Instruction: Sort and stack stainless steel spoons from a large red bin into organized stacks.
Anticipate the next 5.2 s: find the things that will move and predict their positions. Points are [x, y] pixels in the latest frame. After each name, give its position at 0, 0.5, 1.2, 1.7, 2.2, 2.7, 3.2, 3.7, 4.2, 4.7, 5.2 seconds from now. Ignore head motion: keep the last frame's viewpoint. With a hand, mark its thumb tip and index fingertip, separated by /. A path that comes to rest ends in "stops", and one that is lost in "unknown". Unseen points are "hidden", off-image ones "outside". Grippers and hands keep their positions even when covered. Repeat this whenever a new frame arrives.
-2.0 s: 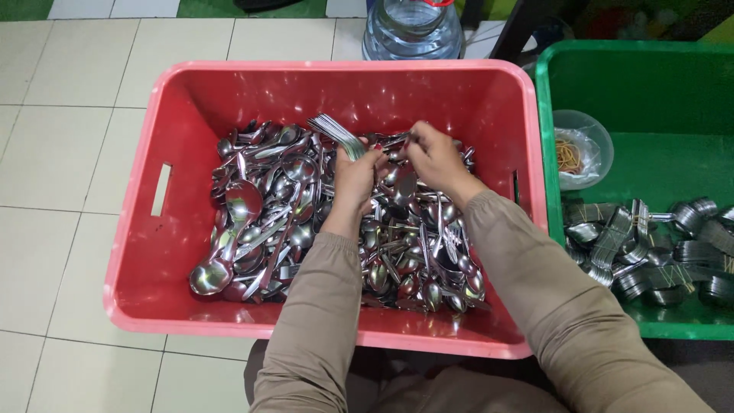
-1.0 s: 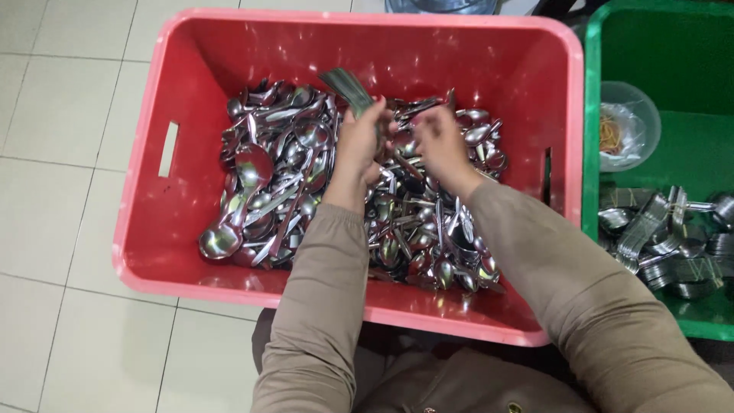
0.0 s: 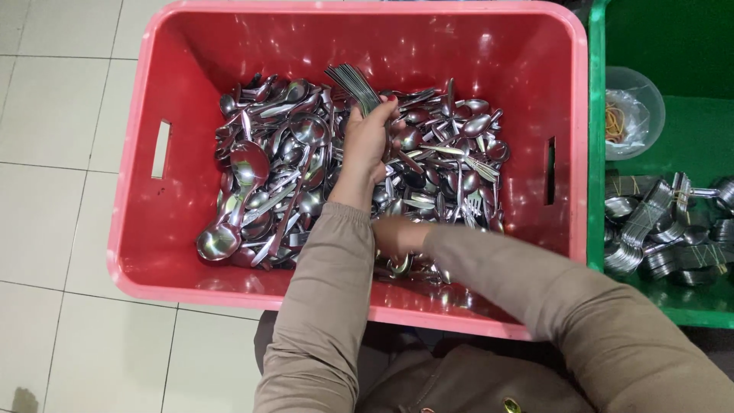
stack of steel spoons: [366, 96] [372, 98] [402, 97] [354, 93] [316, 86] [305, 86] [306, 89] [338, 98] [377, 110] [372, 109] [341, 97]
steel spoon: hidden hidden hidden hidden hidden hidden [441, 151] [419, 128] [397, 126] hidden hidden
left hand: [392, 100]/[383, 100] [397, 103]/[393, 101] [422, 111]/[420, 112] [379, 94]/[371, 91] [341, 98]/[336, 94] [327, 87]/[326, 89] [327, 91]/[325, 92] [363, 105]/[357, 101] [401, 133]/[392, 116] [396, 134]/[386, 119] [358, 100]/[359, 105]
right hand: [375, 252]/[375, 247] [446, 77]/[441, 84] [457, 63]/[451, 68] [478, 69]/[479, 60] [437, 91]/[435, 82] [365, 124]/[356, 109] [454, 183]/[451, 179] [424, 127]/[417, 129] [409, 124]/[397, 108] [405, 108]/[397, 91] [400, 198]/[380, 155]

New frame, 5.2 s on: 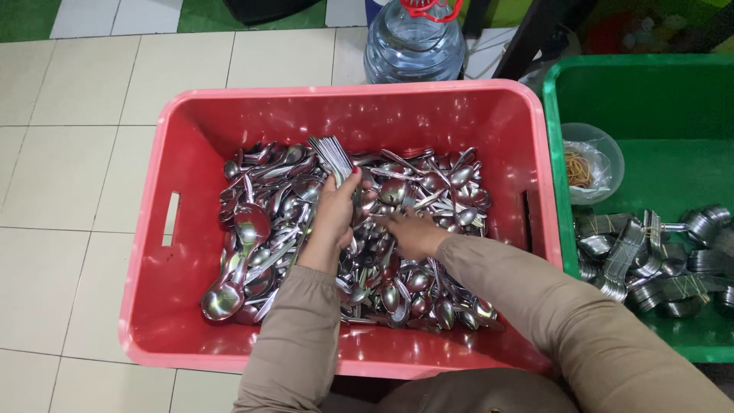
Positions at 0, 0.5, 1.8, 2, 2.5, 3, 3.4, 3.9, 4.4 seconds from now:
stack of steel spoons: [341, 169] [337, 165] [337, 165] [341, 165] [347, 171] [379, 182] [335, 162] stops
left hand: [355, 172]/[356, 174] [353, 170]/[352, 171] [352, 168]/[354, 169] [355, 170]/[357, 169] [365, 178]/[363, 175] [396, 197]/[395, 190] [352, 172]/[353, 167] [345, 169]/[345, 169] [350, 172]/[349, 172]
right hand: [396, 252]/[376, 212] [418, 222]/[415, 220] [418, 237]/[423, 226] [419, 225]/[418, 224] [420, 140]/[421, 148] [395, 174]/[393, 168] [411, 144]/[414, 130] [400, 212]/[394, 200] [398, 208]/[389, 204]

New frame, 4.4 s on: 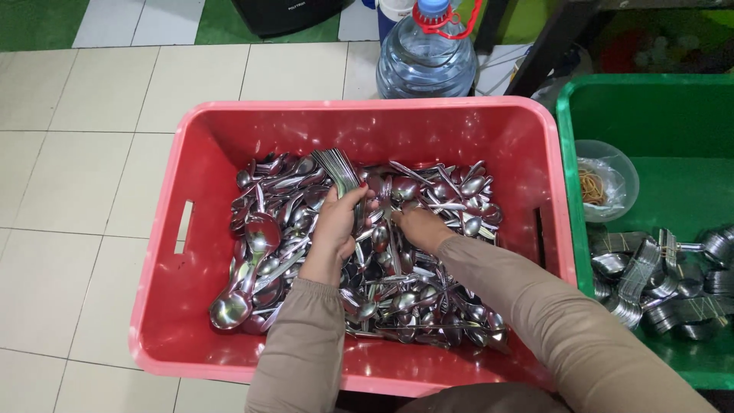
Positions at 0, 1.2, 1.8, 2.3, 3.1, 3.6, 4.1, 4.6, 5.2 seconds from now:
stack of steel spoons: [345, 180] [345, 180] [385, 194] [353, 182] [354, 181] [352, 182] [386, 189] [367, 180] [309, 174]
steel spoon: hidden hidden hidden hidden hidden [415, 184] [418, 204] hidden hidden
left hand: [362, 187]/[360, 187] [363, 190]/[360, 186] [402, 212]/[405, 199] [367, 187]/[365, 185] [375, 189]/[373, 181] [370, 195]/[369, 180] [403, 205]/[404, 193] [391, 196]/[384, 186] [326, 170]/[326, 173]
right hand: [407, 223]/[399, 217] [410, 176]/[408, 177] [400, 170]/[385, 158] [415, 161]/[411, 154] [406, 212]/[398, 205] [432, 168]/[431, 170] [425, 159]/[420, 161] [450, 132]/[438, 121] [406, 179]/[399, 170]

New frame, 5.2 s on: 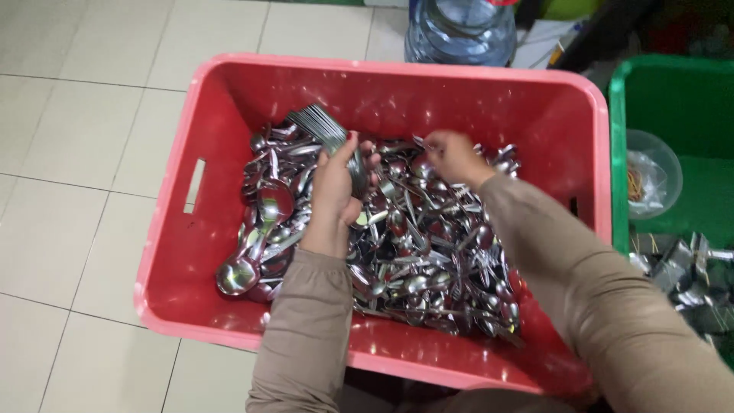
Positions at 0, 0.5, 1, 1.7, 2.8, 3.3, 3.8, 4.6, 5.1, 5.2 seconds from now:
stack of steel spoons: [333, 138] [354, 138] [376, 148] [375, 144] [374, 144] [398, 154] [399, 151] [393, 147] stops
steel spoon: hidden hidden hidden hidden hidden [434, 185] [416, 168] hidden hidden hidden
left hand: [352, 135]/[350, 139] [371, 140]/[370, 141] [391, 149]/[393, 151] [390, 143]/[389, 145] [391, 147]/[387, 149] [417, 168]/[411, 164] [413, 150]/[416, 158] [410, 151]/[408, 153] stops
right hand: [430, 156]/[424, 146] [405, 176]/[408, 169] [472, 142]/[460, 129] [412, 206]/[411, 165] [443, 259]/[444, 264] [451, 190]/[436, 181] [435, 204]/[420, 183] [428, 231]/[414, 219] [418, 235]/[403, 223] [422, 213]/[412, 210]

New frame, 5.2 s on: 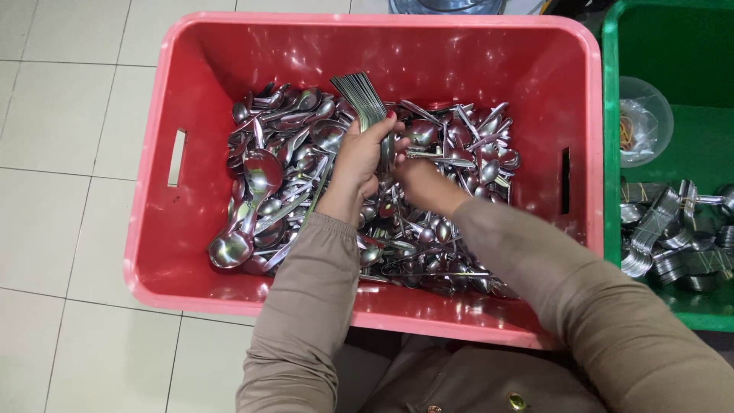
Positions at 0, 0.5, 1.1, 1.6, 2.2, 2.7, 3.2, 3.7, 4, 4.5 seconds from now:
stack of steel spoons: [370, 110] [382, 120] [408, 129] [374, 110] [363, 108] [363, 108] [362, 107] [365, 109] stops
steel spoon: [390, 197] [443, 145] [422, 135] hidden hidden hidden hidden hidden hidden hidden
left hand: [390, 117]/[385, 117] [403, 128]/[399, 127] [429, 149]/[426, 135] [392, 114]/[399, 123] [386, 115]/[381, 111] [387, 116]/[381, 113] [385, 116]/[377, 114] [388, 117]/[382, 111] [388, 120]/[380, 114] [389, 123]/[381, 118]
right hand: [407, 181]/[396, 180] [459, 85]/[442, 92] [440, 102]/[436, 91] [469, 111]/[468, 101] [443, 148]/[438, 139] [355, 241]/[355, 226] [375, 236]/[374, 220] [428, 210]/[422, 205] [455, 176]/[446, 172] [437, 167]/[457, 163]

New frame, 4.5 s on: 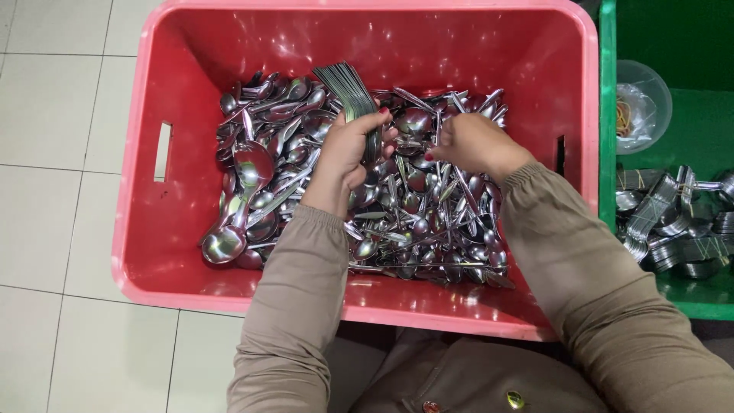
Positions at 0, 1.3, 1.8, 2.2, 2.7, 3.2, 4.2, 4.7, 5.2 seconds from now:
stack of steel spoons: [358, 104] [360, 104] [316, 94] [329, 89] [331, 83] [348, 79] [498, 121] [515, 131] [522, 130]
steel spoon: [437, 145] [382, 112] hidden hidden hidden hidden hidden hidden hidden
left hand: [381, 114]/[373, 109] [382, 115]/[381, 104] [329, 90]/[331, 81] [343, 88]/[345, 75] [347, 89]/[348, 75] [369, 89]/[366, 65] [520, 162]/[517, 141] [526, 172]/[523, 161] [529, 163]/[522, 153]
right hand: [433, 158]/[453, 153] [404, 126]/[401, 122] [489, 55]/[489, 56] [409, 100]/[408, 95] [377, 124]/[381, 115] [464, 76]/[458, 48] [498, 99]/[487, 89] [520, 75]/[504, 77] [584, 45]/[510, 70]

